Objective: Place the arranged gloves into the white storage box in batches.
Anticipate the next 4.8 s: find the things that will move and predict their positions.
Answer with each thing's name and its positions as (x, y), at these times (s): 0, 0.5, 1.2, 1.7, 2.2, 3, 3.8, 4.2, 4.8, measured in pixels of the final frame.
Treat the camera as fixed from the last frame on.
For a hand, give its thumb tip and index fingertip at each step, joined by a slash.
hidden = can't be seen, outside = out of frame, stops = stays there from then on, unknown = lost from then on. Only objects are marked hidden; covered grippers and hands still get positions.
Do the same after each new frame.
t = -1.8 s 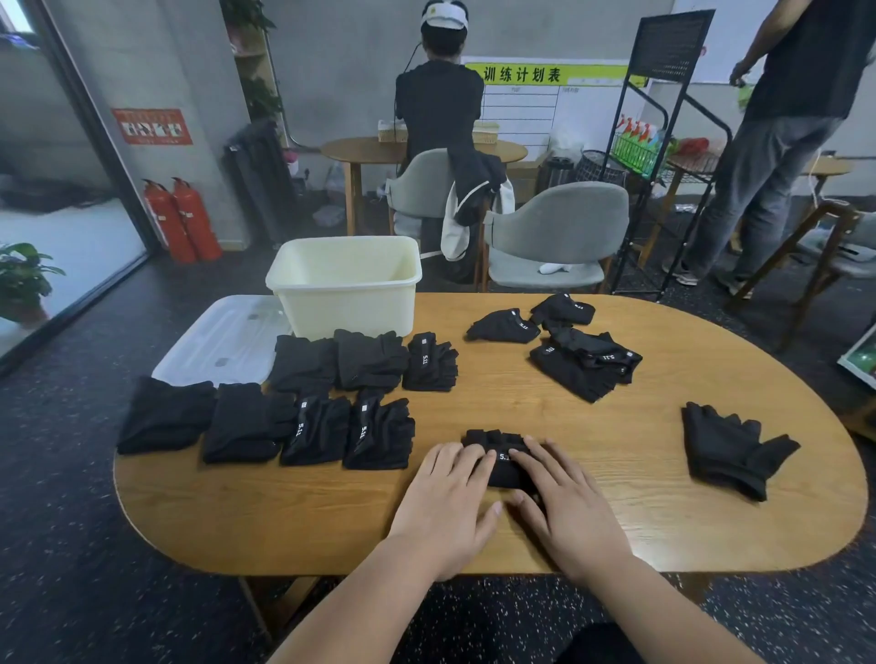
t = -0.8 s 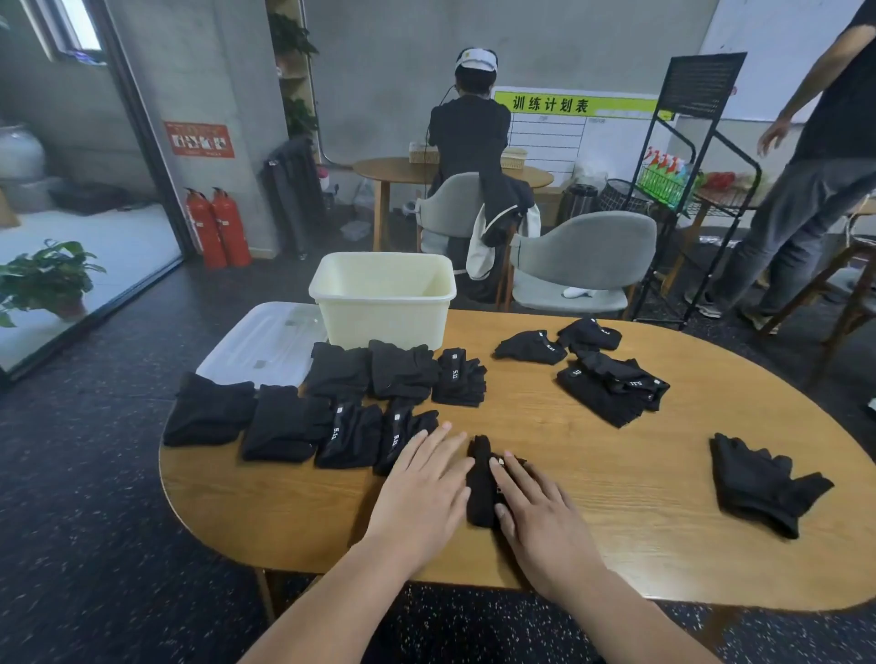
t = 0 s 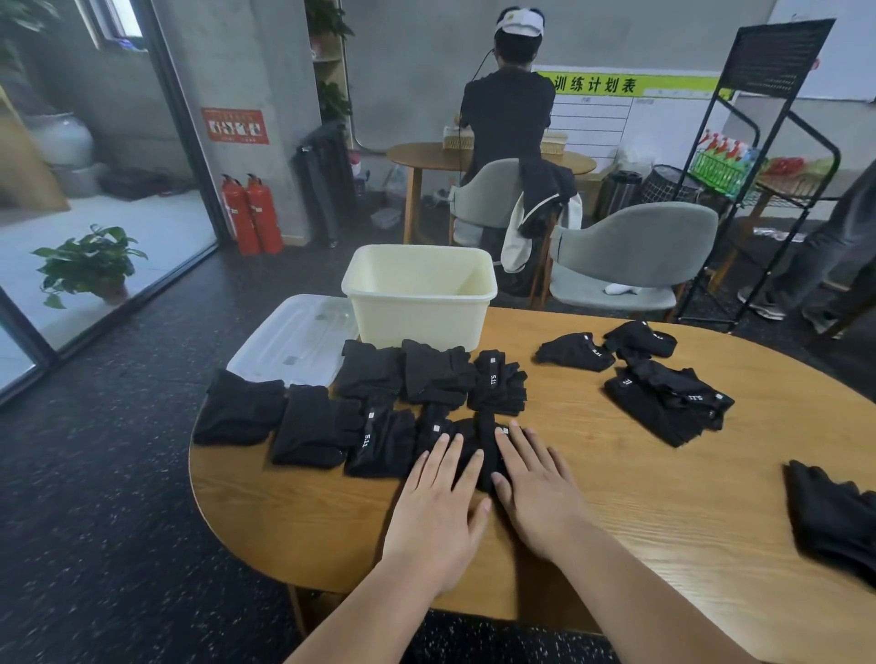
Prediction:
black fingerless glove: (653, 412) (653, 412) (653, 412) (653, 412) (653, 412) (653, 412) (653, 412) (640, 449) (633, 479)
black fingerless glove: (673, 383) (673, 383) (673, 383) (673, 383) (673, 383) (673, 383) (673, 383) (669, 422) (661, 439)
left hand: (487, 494)/(477, 443) (488, 494)/(479, 443) (489, 496)/(483, 448) (498, 500)/(493, 444) (531, 494)/(528, 436) (654, 551)/(648, 491) (657, 531)/(636, 474) (651, 529)/(631, 476) (646, 524)/(626, 474)
right hand: (498, 468)/(505, 423) (492, 477)/(506, 431) (511, 477)/(515, 442) (515, 483)/(524, 434) (564, 488)/(574, 436) (746, 535)/(770, 506) (648, 462)/(664, 430) (657, 502)/(653, 486) (689, 473)/(688, 440)

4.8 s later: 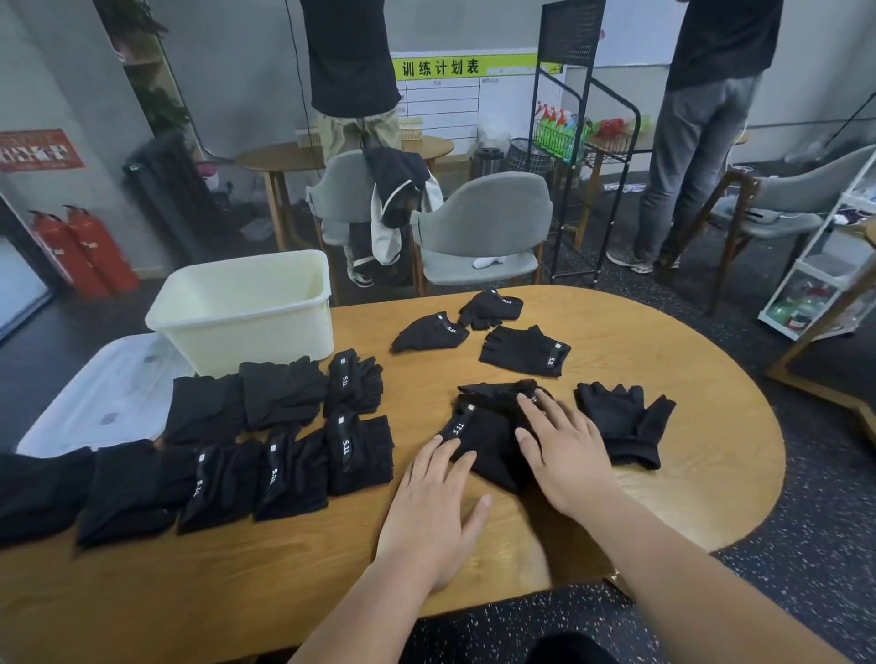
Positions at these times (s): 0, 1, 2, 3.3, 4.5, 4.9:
black fingerless glove: (485, 445) (492, 474) (459, 442) (438, 422) stops
black fingerless glove: (504, 400) (538, 406) (538, 406) (535, 411) (525, 427) (531, 426)
left hand: (487, 488)/(471, 444) (463, 450)/(437, 410) (494, 486)/(475, 443) (489, 489)/(470, 439) (491, 492)/(465, 433) (487, 491)/(478, 445)
right hand: (523, 427)/(524, 395) (541, 470)/(531, 469) (549, 465)/(542, 456) (549, 440)/(539, 426) (522, 485)/(521, 447) (526, 477)/(527, 434)

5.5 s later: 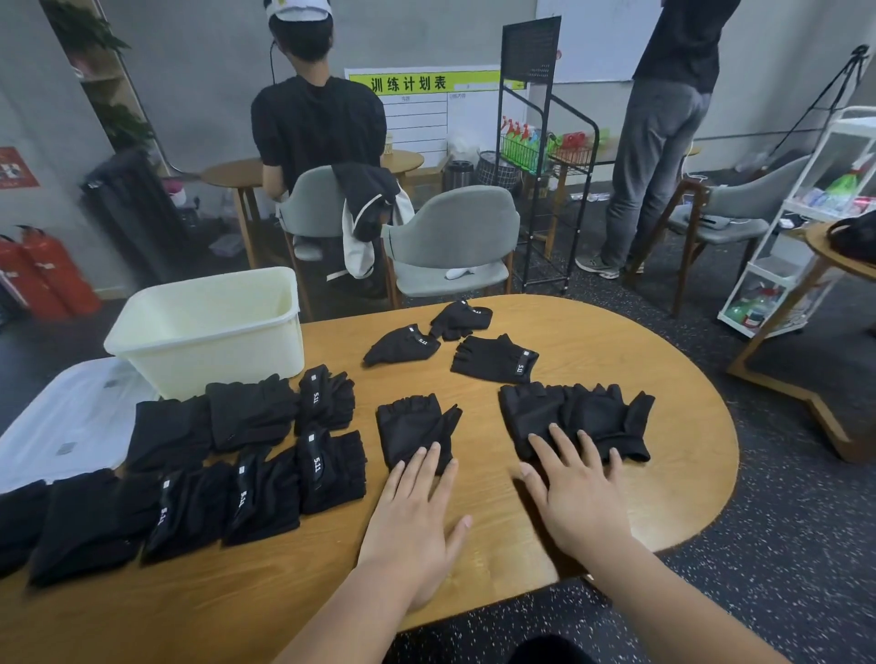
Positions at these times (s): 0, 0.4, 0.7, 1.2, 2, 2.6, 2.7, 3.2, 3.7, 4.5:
black fingerless glove: (413, 431) (413, 431) (413, 431) (413, 431) (413, 431) (413, 431) (413, 431) (401, 466) (405, 479) (410, 481)
black fingerless glove: (537, 418) (562, 413) stops
black fingerless glove: (494, 360) (494, 360) (494, 360) (479, 414) (489, 399) (487, 420) (488, 421) (477, 484) (484, 502) (467, 560)
left hand: (471, 511)/(454, 452) (467, 504)/(447, 446) (467, 501)/(448, 443) (462, 499)/(438, 443) (457, 496)/(437, 446) (463, 501)/(439, 445) (463, 503)/(440, 448) (456, 531)/(441, 476) (426, 525)/(434, 495) (390, 494)/(419, 488)
right hand: (530, 461)/(535, 433) (515, 412)/(517, 393) (482, 393)/(489, 373) (485, 470)/(477, 445) (517, 409)/(518, 392) (478, 477)/(487, 433) (477, 479)/(488, 435) (472, 519)/(477, 480) (459, 525)/(477, 465) (431, 505)/(439, 475)

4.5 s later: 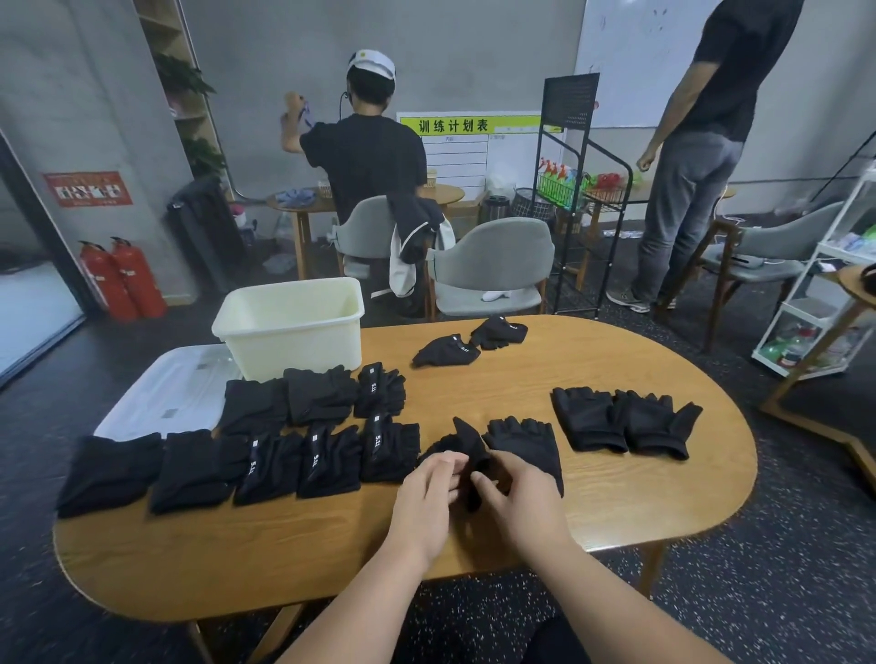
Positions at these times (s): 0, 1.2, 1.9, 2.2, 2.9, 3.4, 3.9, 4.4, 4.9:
black fingerless glove: (458, 453) (511, 446) (509, 455) (512, 441) (515, 413) (510, 449) (496, 451) (499, 455) (506, 465)
black fingerless glove: (527, 449) (527, 449) (527, 449) (527, 449) (527, 449) (527, 449) (521, 448) (515, 447) (509, 446)
left hand: (443, 460)/(467, 457) (513, 521)/(505, 478) (516, 519)/(505, 480) (513, 520)/(505, 481) (515, 520)/(506, 481) (515, 520)/(504, 483) (514, 516)/(504, 481) (497, 499)/(490, 467) (494, 497)/(491, 454)
right hand: (476, 473)/(482, 452) (536, 480)/(530, 454) (541, 486)/(533, 473) (548, 458)/(539, 443) (558, 430)/(550, 417) (539, 447)/(533, 431) (507, 435)/(499, 413) (490, 459)/(487, 422) (532, 471)/(514, 463)

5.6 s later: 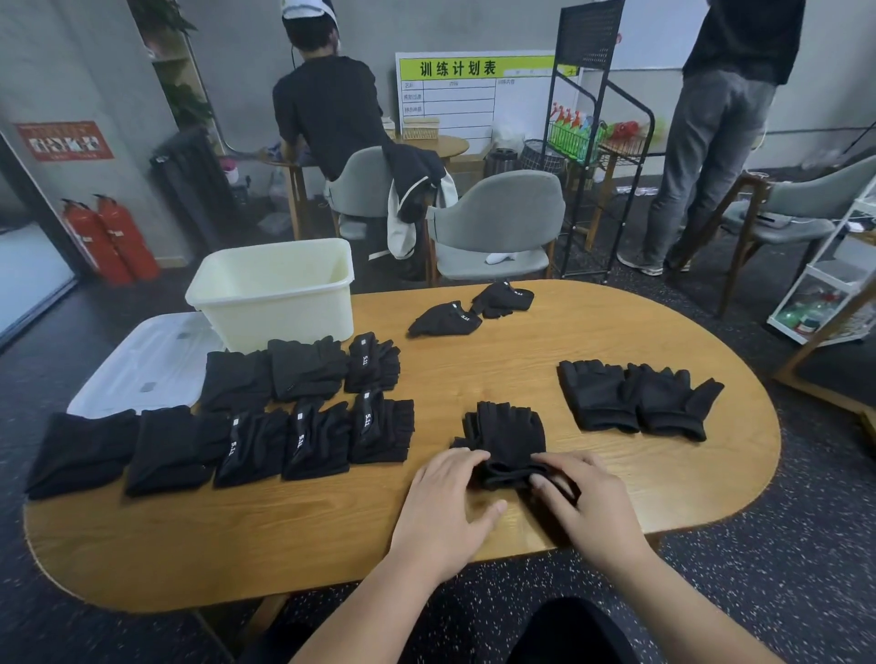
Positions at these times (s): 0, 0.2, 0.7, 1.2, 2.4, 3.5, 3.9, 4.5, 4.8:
black fingerless glove: (504, 441) (505, 450) (505, 459) (495, 456) (469, 491) (243, 519) (237, 517) (226, 513) (226, 513)
black fingerless glove: (515, 474) (512, 483) (509, 479) (502, 478) (467, 525) (204, 553) (208, 538) (223, 534) (223, 534)
left hand: (499, 493)/(488, 448) (485, 483)/(478, 447) (480, 473)/(476, 445) (483, 477)/(480, 459) (459, 509)/(457, 484) (216, 557)/(213, 505) (225, 574)/(216, 508) (236, 550)/(237, 499) (261, 558)/(243, 494)
right hand: (537, 480)/(532, 457) (538, 474)/(534, 459) (532, 481)/(535, 460) (514, 493)/(513, 443) (471, 514)/(475, 494) (230, 568)/(232, 507) (228, 581)/(235, 506) (279, 535)/(270, 485) (370, 527)/(361, 477)

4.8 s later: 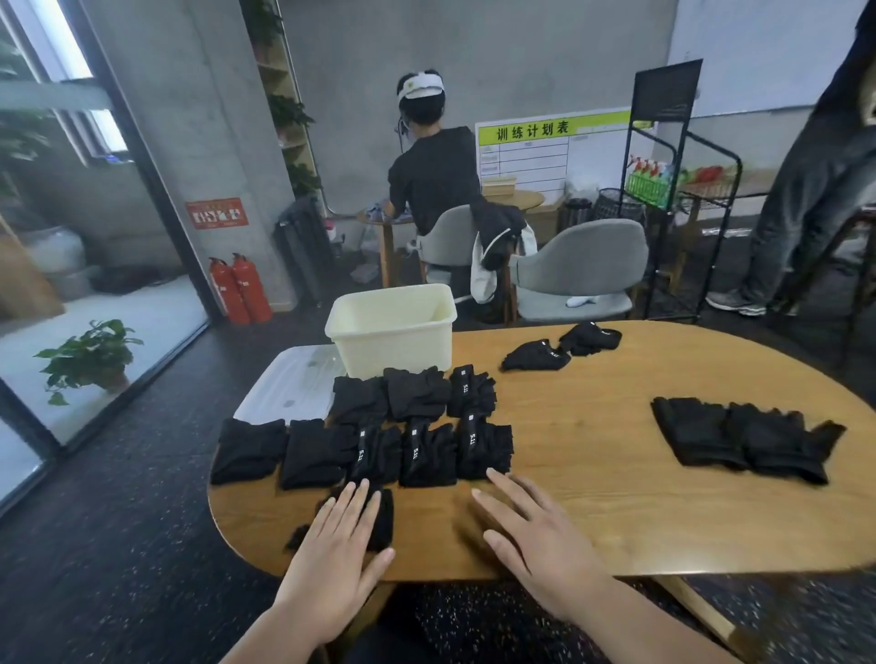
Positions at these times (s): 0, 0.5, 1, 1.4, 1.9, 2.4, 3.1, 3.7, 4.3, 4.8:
black fingerless glove: (698, 433) (698, 433) (698, 433) (621, 412) (607, 389) (607, 389) (599, 392) (625, 411) (644, 427) (645, 433)
black fingerless glove: (535, 357) (535, 357) (535, 357) (535, 357) (535, 357) (532, 363) (535, 395) (559, 411) (590, 443) (584, 447)
black fingerless glove: (783, 442) (783, 442) (782, 440) (690, 418) (678, 409) stops
left hand: (390, 548)/(373, 493) (523, 494)/(503, 436) (629, 478)/(612, 430) (604, 463)/(583, 423) (601, 460)/(578, 415) (597, 492)/(577, 458) (592, 460)/(568, 418) (591, 462)/(576, 427) (602, 498)/(601, 458) (590, 497)/(571, 457)
right hand: (489, 525)/(477, 483) (596, 482)/(588, 448) (710, 454)/(719, 430) (643, 446)/(646, 422) (553, 374)/(552, 354) (556, 369)/(562, 352) (613, 446)/(612, 424) (635, 469)/(636, 455) (660, 470)/(669, 451) (652, 468)/(671, 463)

